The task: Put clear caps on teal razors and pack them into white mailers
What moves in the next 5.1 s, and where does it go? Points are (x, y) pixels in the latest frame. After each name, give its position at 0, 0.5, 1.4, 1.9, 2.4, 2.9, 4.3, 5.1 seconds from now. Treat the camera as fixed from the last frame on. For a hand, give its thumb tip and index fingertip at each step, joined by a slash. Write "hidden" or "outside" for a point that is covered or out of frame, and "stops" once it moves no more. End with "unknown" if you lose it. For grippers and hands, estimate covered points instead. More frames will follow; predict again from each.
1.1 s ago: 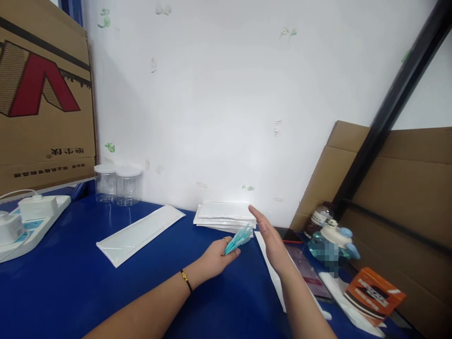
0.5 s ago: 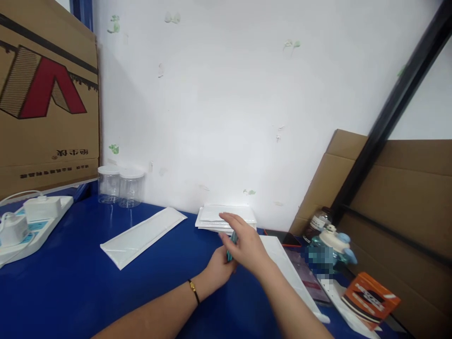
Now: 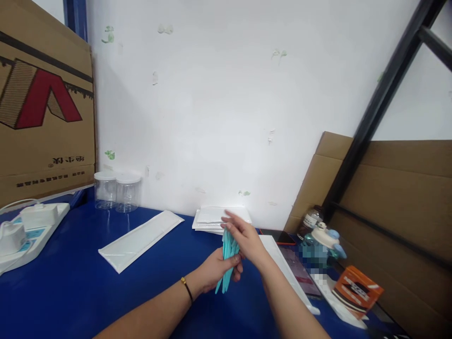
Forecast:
bunch of teal razors: (228, 258) (256, 258) (306, 280) (312, 292) (341, 288) (257, 274) (258, 239) (252, 240)
white padded mailer: (285, 268) (285, 268) (285, 268) (285, 268) (298, 294) (255, 316) (244, 329) (222, 316)
left hand: (242, 252)/(240, 260) (239, 255)/(244, 267) (293, 298)/(285, 302) (256, 257)/(269, 261) (279, 323)/(286, 320) (216, 278)/(216, 287) (241, 276)/(242, 274) (233, 257)/(233, 261)
right hand: (233, 224)/(229, 212) (254, 239)/(245, 243) (300, 265)/(293, 269) (303, 275)/(299, 281) (336, 271)/(329, 278) (254, 257)/(252, 269) (255, 226)/(257, 235) (243, 235)/(242, 240)

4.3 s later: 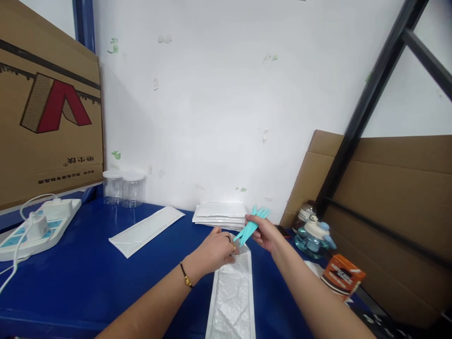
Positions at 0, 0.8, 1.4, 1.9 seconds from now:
bunch of teal razors: (249, 228) (244, 228) (244, 219) (236, 200)
white padded mailer: (232, 297) (215, 287) (225, 279) (229, 235)
left hand: (234, 260)/(235, 258) (227, 243)/(228, 249) (238, 241)/(240, 231) (237, 219)/(234, 209)
right hand: (247, 216)/(249, 225) (236, 225)/(236, 229) (234, 223)/(231, 222) (237, 200)/(235, 199)

